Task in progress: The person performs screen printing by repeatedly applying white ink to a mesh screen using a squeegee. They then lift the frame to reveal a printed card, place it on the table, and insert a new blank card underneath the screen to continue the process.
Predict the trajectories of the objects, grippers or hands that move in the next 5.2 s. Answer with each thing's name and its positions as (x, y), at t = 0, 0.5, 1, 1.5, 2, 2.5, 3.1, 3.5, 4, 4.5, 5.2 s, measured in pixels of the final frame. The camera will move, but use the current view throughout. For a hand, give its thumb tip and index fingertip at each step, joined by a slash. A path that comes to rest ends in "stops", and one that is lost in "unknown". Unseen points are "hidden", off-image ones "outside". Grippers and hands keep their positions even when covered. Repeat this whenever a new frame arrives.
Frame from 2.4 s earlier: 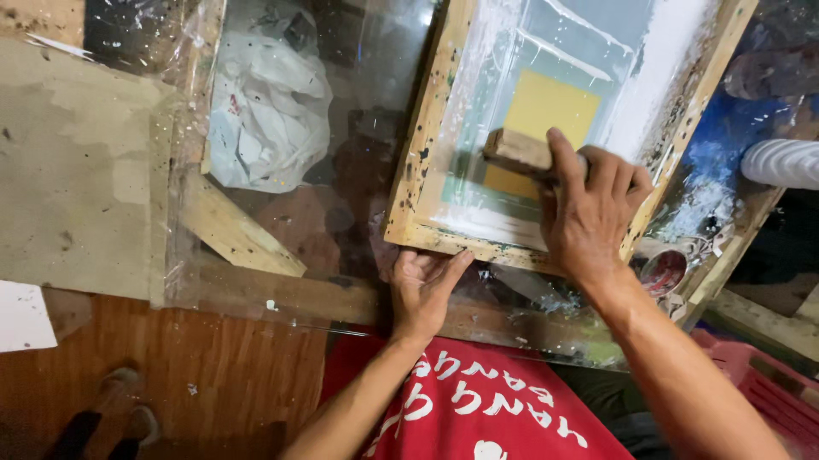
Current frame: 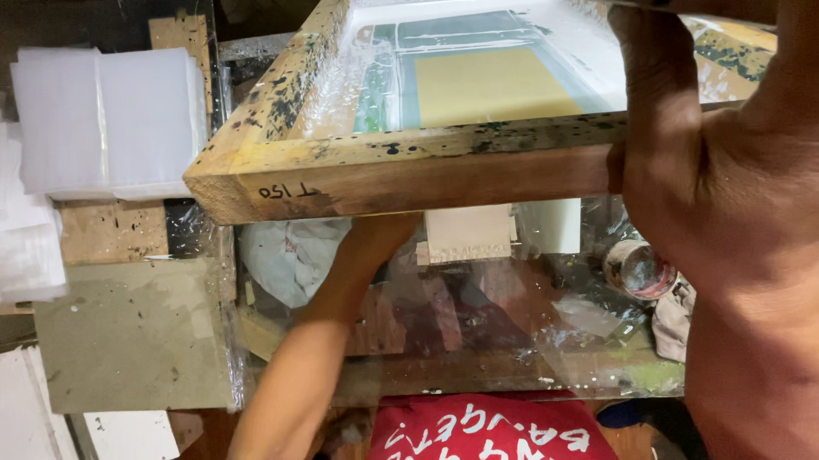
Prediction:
wooden screen printing frame: (473, 96) (463, 128) (452, 161) (445, 163) (432, 166) (430, 176) (429, 174) (432, 171) (431, 166) (435, 175) (435, 175)
wooden squeegee: hidden hidden (529, 264) (449, 97) (464, 236) (471, 286) (439, 114) (457, 242) (456, 235) (436, 119) (447, 222)
white printed card in clear plastic: (467, 220) (236, 302) (201, 340) (201, 340) (201, 340) (201, 340) (201, 340) hidden hidden hidden hidden
left hand: (419, 194)/(425, 197) (155, 307)/(156, 301) (410, 370)/(363, 340) (435, 354)/(410, 318) (432, 350)/(410, 344) (434, 348)/(412, 330) (435, 344)/(411, 342) (429, 327)/(410, 305) (432, 321)/(424, 313) (442, 316)/(426, 314) (445, 313)/(433, 317)

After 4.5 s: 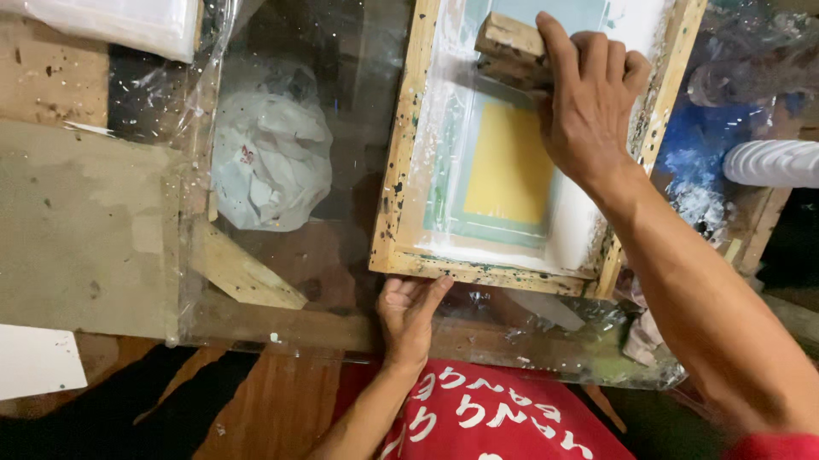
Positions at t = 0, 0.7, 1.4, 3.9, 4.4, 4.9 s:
wooden screen printing frame: (527, 125) (520, 125) (522, 120) hidden hidden (571, 62)
wooden squeegee: (535, 54) (503, 183) (511, 169) hidden hidden hidden
white printed card in clear plastic: hidden hidden hidden (520, 151) (550, 163) (202, 193)
left hand: (456, 281)/(434, 275) (456, 278)/(438, 278) (457, 277)/(440, 277) (507, 87)/(503, 89) (530, 132)/(519, 137) (93, 236)/(62, 228)
right hand: (546, 94)/(545, 29) (513, 202)/(509, 163) (518, 191)/(517, 149) unknown

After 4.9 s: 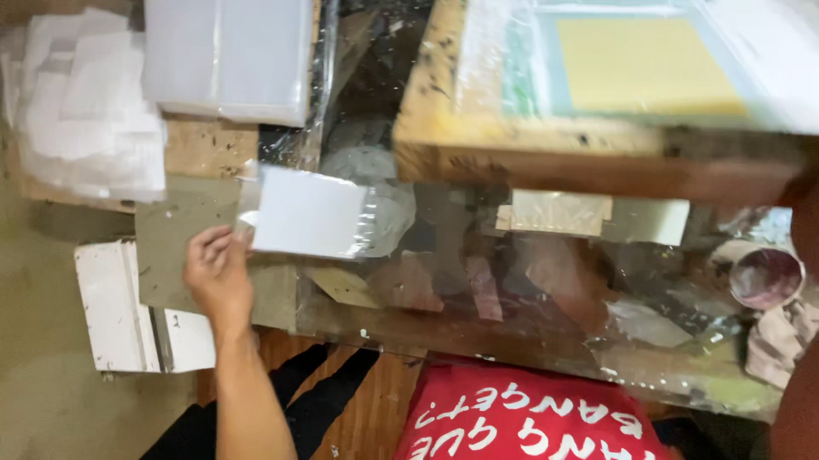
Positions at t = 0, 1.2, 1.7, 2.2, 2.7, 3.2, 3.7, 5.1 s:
wooden screen printing frame: (627, 70) (583, 132) (579, 121) (578, 121) (579, 129) (573, 124) (573, 128) (572, 132)
wooden squeegee: hidden outside (565, 223) (560, 202) (564, 142) (549, 207) (561, 70) (557, 171)
white printed card in clear plastic: (308, 213) (236, 252) stops
left hand: (245, 241)/(230, 236) (514, 319)/(492, 298) (513, 309)/(494, 286) (517, 309)/(491, 301) (502, 292)/(492, 295) (502, 285)/(496, 286) (509, 286)/(500, 277) (520, 283)/(506, 275)
right hand: (767, 259)/(757, 255) (590, 8)/outside (565, 252)/(566, 202) (567, 217)/(565, 180) (580, 166)/(566, 121) (572, 217)/(550, 186) (586, 103)/(567, 49) (575, 197)/(554, 149)

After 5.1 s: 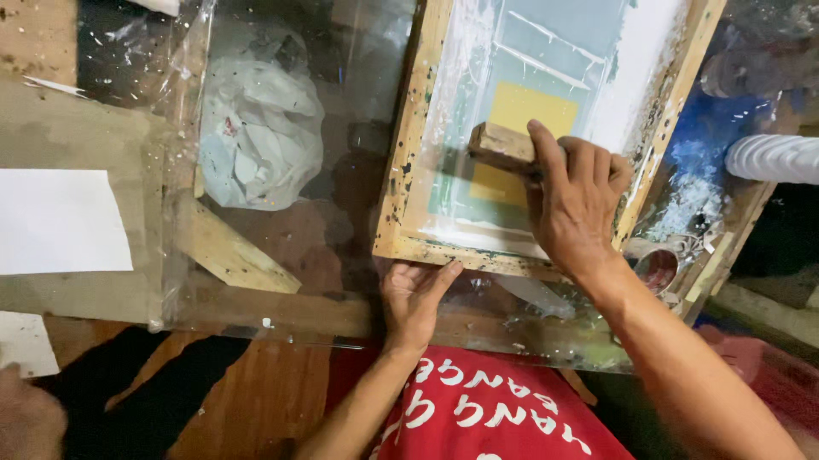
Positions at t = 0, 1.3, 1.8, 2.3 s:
wooden screen printing frame: (544, 109) (605, 12) (585, 24) (577, 35)
left hand: (465, 269)/(447, 256) (471, 75)/(462, 84) (430, 71)/(421, 78) (486, 119)/(487, 112)
right hand: (535, 183)/(537, 130) (811, 141)/(799, 154) (784, 167)/(810, 114) (779, 165)/(779, 123)

